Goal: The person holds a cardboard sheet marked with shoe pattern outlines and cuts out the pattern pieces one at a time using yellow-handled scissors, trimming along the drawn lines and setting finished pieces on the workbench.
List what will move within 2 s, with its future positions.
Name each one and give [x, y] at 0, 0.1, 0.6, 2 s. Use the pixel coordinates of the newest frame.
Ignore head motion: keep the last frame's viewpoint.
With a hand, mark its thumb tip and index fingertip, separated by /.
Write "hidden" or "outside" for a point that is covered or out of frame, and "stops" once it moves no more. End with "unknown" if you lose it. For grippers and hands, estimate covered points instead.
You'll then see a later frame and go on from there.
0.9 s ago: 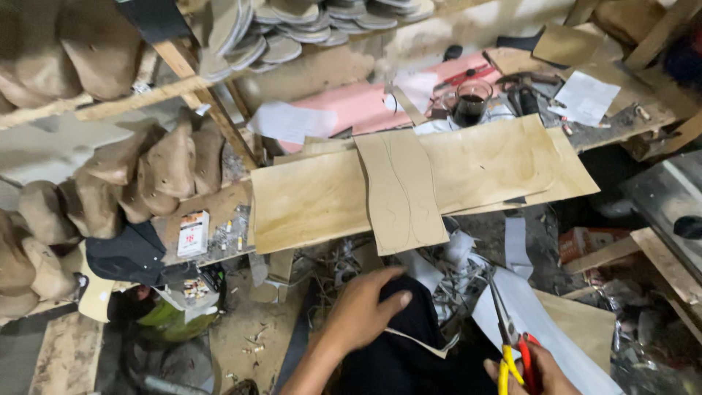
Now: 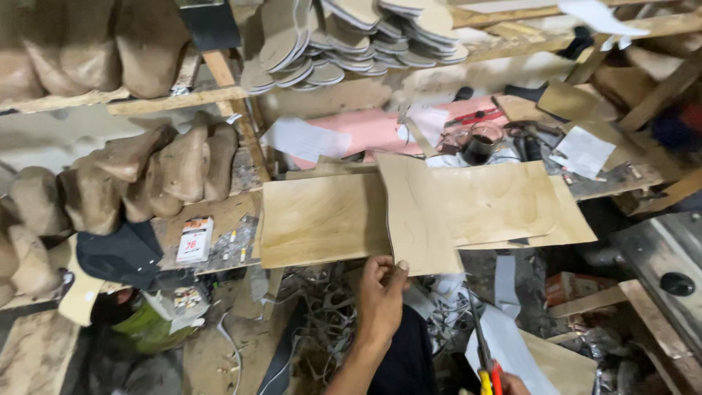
cardboard sheet with shoe outlines: [418, 215] [415, 205] [343, 211] [354, 207]
yellow-handled scissors: [484, 357] [505, 363] [436, 366] [446, 374]
left hand: [402, 267]/[399, 267] [406, 275]/[397, 266] [376, 299]/[353, 256] [400, 321]/[374, 269]
right hand: [467, 369]/[488, 357] [479, 374]/[498, 363] [430, 370]/[420, 356] outside/[435, 382]

